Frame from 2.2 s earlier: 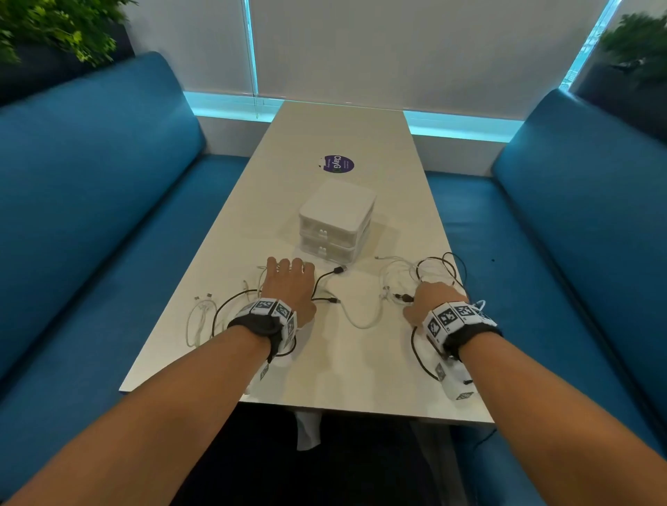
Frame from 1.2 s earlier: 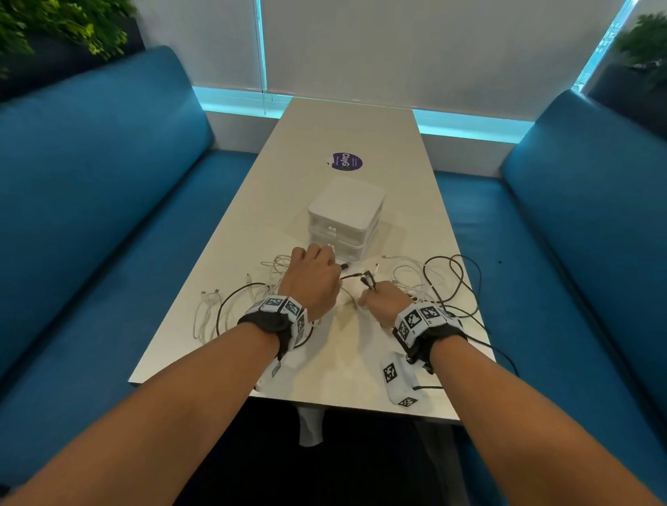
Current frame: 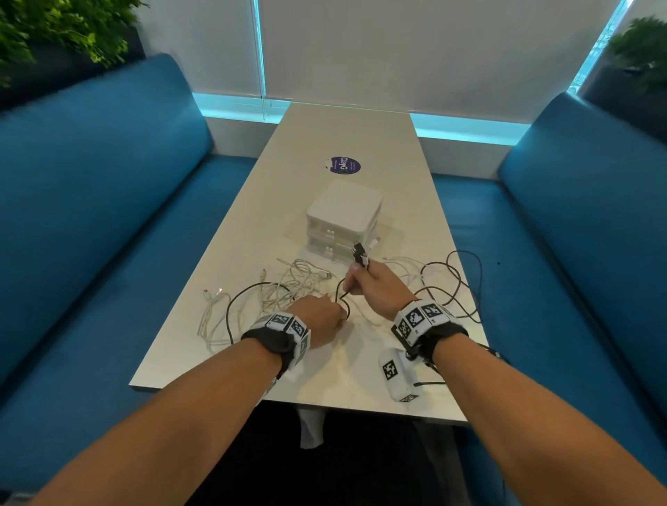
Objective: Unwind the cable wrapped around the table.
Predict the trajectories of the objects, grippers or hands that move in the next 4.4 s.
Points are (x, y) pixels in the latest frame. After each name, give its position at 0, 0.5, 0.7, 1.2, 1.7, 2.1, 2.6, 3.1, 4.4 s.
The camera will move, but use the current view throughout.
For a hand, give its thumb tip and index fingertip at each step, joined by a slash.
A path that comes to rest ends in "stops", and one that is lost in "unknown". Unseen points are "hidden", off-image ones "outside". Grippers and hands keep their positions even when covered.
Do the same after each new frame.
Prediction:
left hand: (341, 316)/(334, 319) (337, 311)/(336, 319) (335, 298)/(327, 309) (337, 306)/(336, 308) (327, 288)/(322, 295) (337, 289)/(340, 294) (327, 287)/(329, 289) (328, 283)/(324, 291) (351, 275)/(347, 281)
right hand: (355, 265)/(347, 287) (348, 291)/(355, 299) (391, 286)/(394, 286) (349, 292)/(352, 306) (395, 280)/(398, 287) (347, 285)/(346, 294) (385, 275)/(387, 283) (378, 285)/(373, 293) (362, 279)/(359, 281)

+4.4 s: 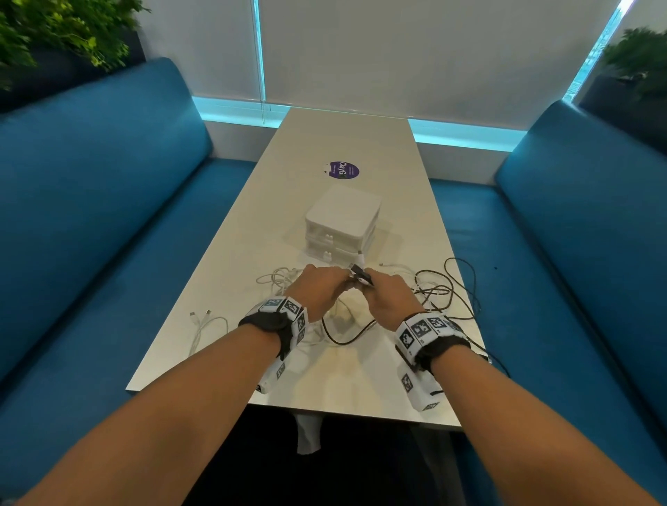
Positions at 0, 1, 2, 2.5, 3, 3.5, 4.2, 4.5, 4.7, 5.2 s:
bunch of black cables: (432, 294) (441, 283) (434, 288) (423, 294) (432, 295) (439, 294) stops
tangled white cables: (279, 286) (279, 286) (279, 286) (279, 286) (274, 297) (302, 296) (294, 286) (297, 287) (296, 284) (289, 283)
left hand: (349, 280)/(346, 285) (340, 275)/(338, 280) (317, 283)/(318, 286) (213, 285)/(204, 285) (252, 284)/(256, 277) (335, 269)/(328, 274) (363, 300)/(361, 312) (362, 300)/(365, 311) (354, 305)/(345, 312) (347, 313)/(336, 318)
right hand: (360, 284)/(357, 286) (391, 281)/(392, 280) (404, 314)/(406, 312) (386, 316)/(390, 312) (403, 319)/(411, 316) (395, 294)/(388, 300) (374, 269)/(383, 291) (363, 280)/(372, 299) (385, 293)/(384, 300) (388, 279)/(384, 287)

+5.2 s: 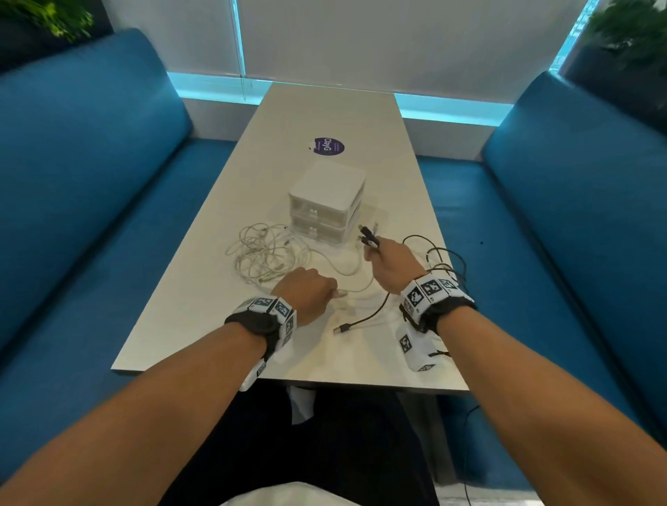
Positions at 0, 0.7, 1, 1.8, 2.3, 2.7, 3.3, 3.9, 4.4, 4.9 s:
tangled white cables: (271, 255) (269, 255) (269, 255) (273, 254) (274, 256) (281, 253) (290, 256) (282, 260) stops
left hand: (332, 286)/(322, 292) (335, 287)/(328, 289) (331, 285)/(322, 292) (329, 273)/(317, 274) (327, 274)/(324, 277) (312, 275)/(300, 280) (333, 280)/(322, 288) (327, 282)/(312, 293) (328, 284)/(314, 292) (340, 281)/(334, 291)
right hand: (372, 250)/(369, 259) (334, 275)/(345, 291) (363, 268)/(376, 273) (363, 274)/(359, 284) (345, 269)/(344, 276) (404, 267)/(403, 271) (336, 280)/(339, 289) (392, 269)/(396, 275) (362, 280)/(359, 291) (351, 281)/(353, 291)

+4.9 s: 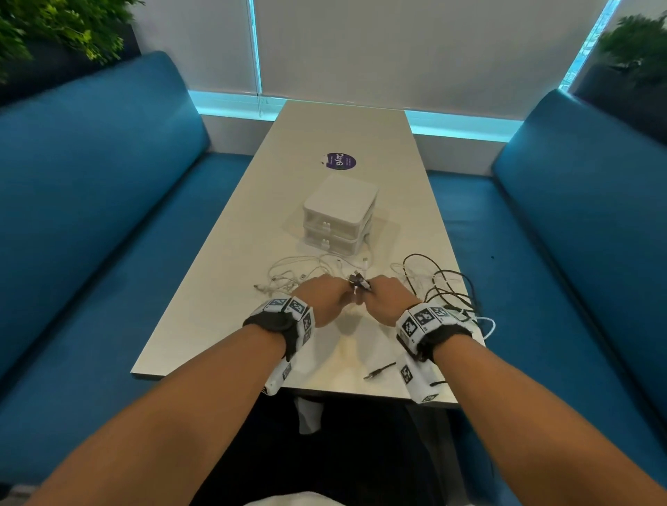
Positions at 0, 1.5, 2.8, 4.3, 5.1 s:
tangled white cables: (300, 274) (288, 280) (281, 278) (289, 278) (273, 281)
left hand: (353, 292)/(346, 302) (369, 306)/(348, 315) (340, 311)/(341, 309) (329, 299)/(321, 310) (331, 288)/(320, 296)
right hand: (363, 293)/(365, 302) (390, 295)/(391, 296) (380, 277)/(379, 295) (382, 291)/(390, 298) (407, 290)/(406, 292)

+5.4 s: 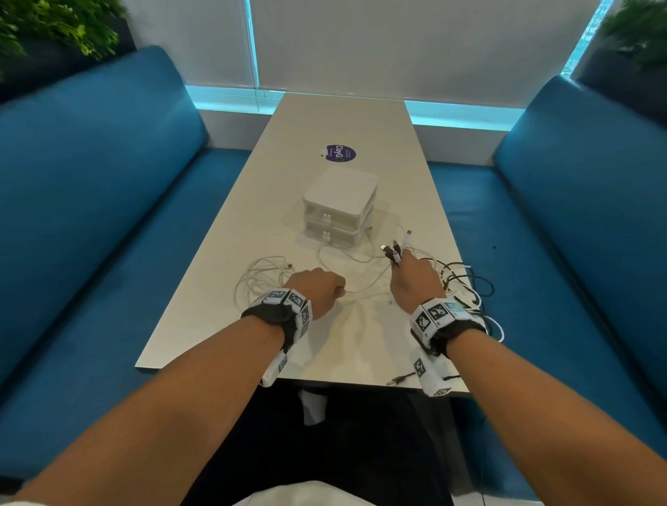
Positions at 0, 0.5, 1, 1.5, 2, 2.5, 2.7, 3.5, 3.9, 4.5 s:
tangled white cables: (273, 280) (273, 280) (275, 281) (287, 283) (266, 287) (256, 289) (258, 290) (259, 289) (264, 290) (295, 295)
left hand: (338, 285)/(335, 293) (345, 284)/(340, 292) (325, 283)/(318, 291) (352, 285)/(349, 287) (315, 287)/(318, 291) (316, 285)/(315, 290) (324, 286)/(324, 291) (351, 295)/(348, 283) (347, 298)/(360, 293) (328, 255)/(328, 263)
right hand: (395, 263)/(400, 264) (369, 266)/(366, 275) (392, 284)/(397, 288) (359, 287)/(354, 292) (400, 278)/(403, 282) (373, 266)/(376, 276) (367, 274)/(366, 289) (428, 287)/(425, 291) (378, 282)/(372, 292) (367, 285)/(361, 295)

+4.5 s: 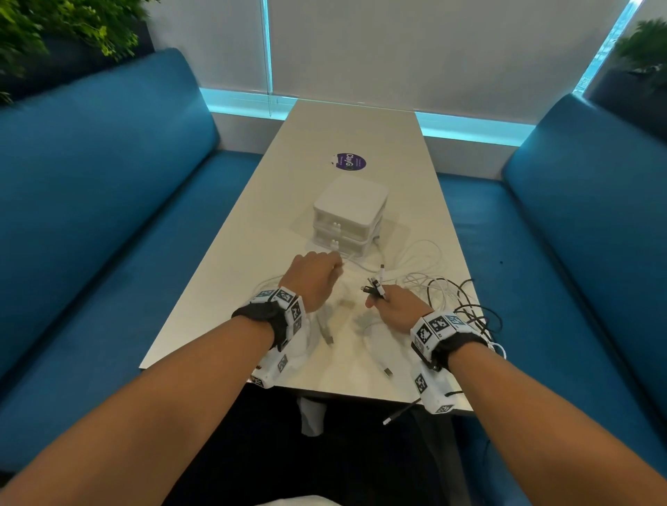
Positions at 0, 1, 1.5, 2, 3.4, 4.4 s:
tangled white cables: (302, 303) (299, 323) (301, 325) (310, 326) (347, 328) (350, 310)
left hand: (338, 265)/(337, 272) (284, 292)/(292, 284) (284, 280)/(292, 274) (310, 262)/(319, 261) (355, 285)/(359, 283) (343, 296)/(343, 299)
right hand: (375, 296)/(368, 306) (371, 306)/(368, 314) (370, 306)/(368, 316) (369, 295)/(363, 309) (366, 266)/(364, 281) (370, 268)/(375, 284)

